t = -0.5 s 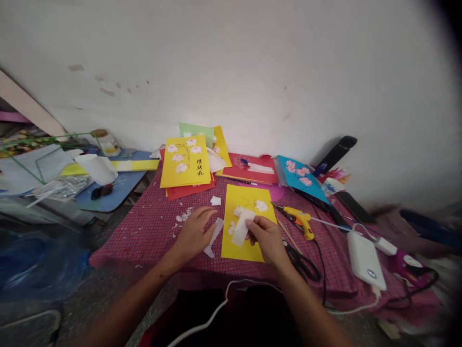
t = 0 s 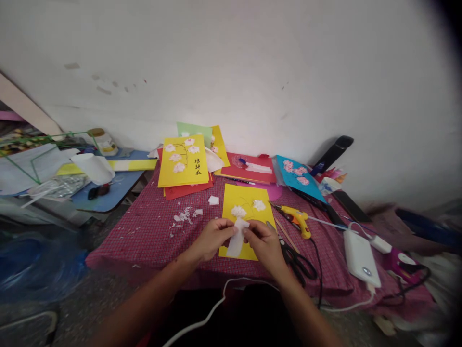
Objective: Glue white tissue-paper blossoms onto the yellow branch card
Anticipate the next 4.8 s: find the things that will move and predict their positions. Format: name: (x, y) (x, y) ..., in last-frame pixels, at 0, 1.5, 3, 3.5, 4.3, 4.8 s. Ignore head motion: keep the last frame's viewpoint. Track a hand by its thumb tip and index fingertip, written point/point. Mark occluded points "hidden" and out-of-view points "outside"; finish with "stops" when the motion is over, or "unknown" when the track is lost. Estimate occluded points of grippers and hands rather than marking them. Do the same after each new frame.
black-handled scissors: (292, 255) (292, 255) (289, 253) (302, 258) (278, 276) (281, 278)
right hand: (244, 229)/(242, 230) (247, 237)/(241, 236) (297, 269)/(296, 253) (316, 282)/(294, 254) (310, 326)/(273, 274) (310, 316)/(279, 276)

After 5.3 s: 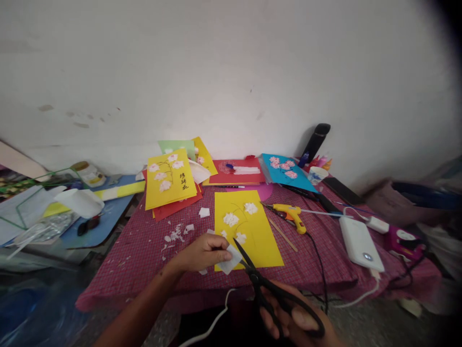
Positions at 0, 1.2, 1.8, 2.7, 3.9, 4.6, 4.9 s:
black-handled scissors: (266, 287) (268, 285) (261, 287) (262, 289) (280, 267) (291, 243) (292, 245)
wide white tissue strip: (230, 259) (221, 239) (226, 256) (231, 261) (224, 247) (217, 238) (203, 223)
left hand: (232, 256)/(227, 263) (221, 232)/(220, 239) (231, 246)/(228, 254) (235, 253)/(233, 261) (228, 240)/(227, 245) (219, 233)/(218, 237) (207, 221)/(206, 223)
right hand: (300, 318)/(267, 284) (287, 324)/(263, 277) (276, 309)/(257, 276) (276, 306)/(254, 279) (288, 283)/(277, 261) (298, 254)/(295, 239) (299, 257)/(293, 238)

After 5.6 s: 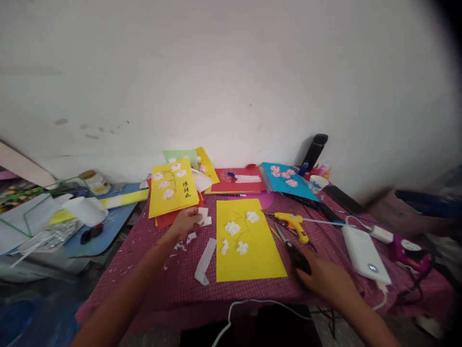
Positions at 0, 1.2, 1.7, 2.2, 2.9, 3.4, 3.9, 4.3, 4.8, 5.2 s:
long white tissue strip: (205, 260) (205, 260) (205, 260) (203, 244) (240, 267) (239, 267) (235, 266) (232, 262) (228, 259) (233, 261)
left hand: (205, 217)/(203, 215) (205, 219)/(210, 212) (203, 228)/(207, 222) (204, 256)/(205, 257) (237, 263)/(239, 267) (249, 253)/(244, 262) (245, 251)/(247, 254) (242, 248)/(246, 244) stops

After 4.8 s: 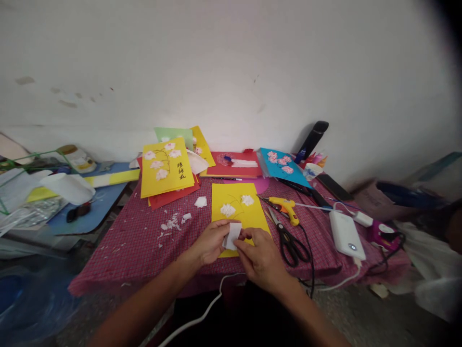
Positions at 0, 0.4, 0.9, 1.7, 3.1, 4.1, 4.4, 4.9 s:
black-handled scissors: (288, 241) (288, 241) (288, 241) (288, 241) (288, 241) (289, 236) (300, 243) (281, 256)
long white tissue strip: (233, 236) (238, 239) (240, 241) (238, 239) (241, 245) (239, 237) (237, 234) (235, 231)
left hand: (238, 227)/(242, 224) (241, 228)/(243, 225) (241, 231)/(245, 227) (240, 233)/(243, 224) (247, 244)/(248, 231) (244, 237)/(240, 238) (241, 234)/(238, 234) (239, 231)/(237, 231)
right hand: (242, 249)/(232, 242) (250, 246)/(244, 240) (246, 241)/(248, 244) (243, 239)/(244, 245) (246, 237)/(250, 241) (294, 249)/(292, 236) (305, 253)/(297, 236) (293, 271)/(281, 259)

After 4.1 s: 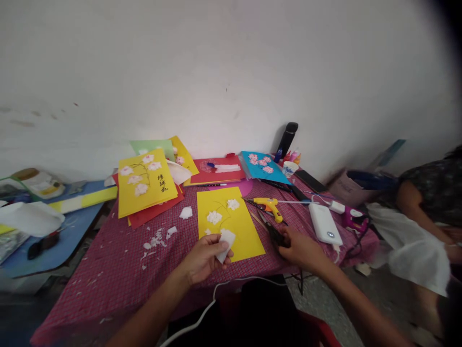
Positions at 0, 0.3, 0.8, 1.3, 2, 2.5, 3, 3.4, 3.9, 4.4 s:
black-handled scissors: (274, 234) (282, 241) (265, 257) (258, 265) (255, 270) (255, 272) (261, 265) (261, 265) (270, 255) (269, 235)
long white tissue strip: (225, 244) (224, 242) (221, 239) (217, 237) (218, 239) (222, 249) (219, 247) (216, 239) (221, 240) (226, 240)
left hand: (229, 244)/(226, 245) (227, 241)/(224, 242) (224, 238)/(223, 238) (219, 235)/(217, 236) (221, 238)/(220, 240) (225, 253)/(222, 255) (221, 249)/(218, 252) (218, 238)/(215, 239) (224, 239)/(222, 239) (230, 241)/(227, 239)
right hand: (280, 247)/(278, 234) (288, 249)/(281, 234) (279, 270)/(267, 259) (283, 284)/(253, 265) (280, 287)/(251, 270) (281, 290)/(251, 274) (283, 293)/(256, 264) (282, 287)/(261, 259) (276, 268)/(268, 249) (276, 246)/(275, 236)

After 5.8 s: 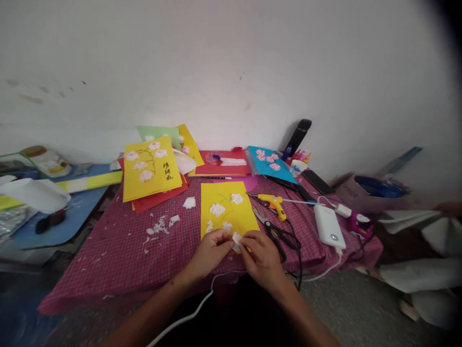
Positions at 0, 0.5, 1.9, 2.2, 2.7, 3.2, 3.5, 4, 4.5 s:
black-handled scissors: (273, 231) (273, 231) (275, 239) (263, 258) (253, 270) (252, 268) (252, 267) (251, 265) hidden
long white tissue strip: (237, 242) (235, 241) (217, 230) (215, 228) (215, 227) (221, 235) (223, 238) (226, 235) (204, 231)
left hand: (237, 243)/(236, 244) (238, 243)/(236, 242) (215, 229)/(214, 225) (214, 227)/(212, 225) (213, 227)/(210, 222) (219, 234)/(216, 232) (221, 238)/(218, 237) (221, 237)/(220, 228) (200, 233)/(200, 226)
right hand: (245, 247)/(239, 244) (242, 250)/(234, 245) (286, 258)/(270, 240) (285, 299)/(254, 258) (279, 308)/(244, 269) (279, 300)/(245, 269) (280, 298)/(246, 272) (280, 298)/(249, 271) unknown

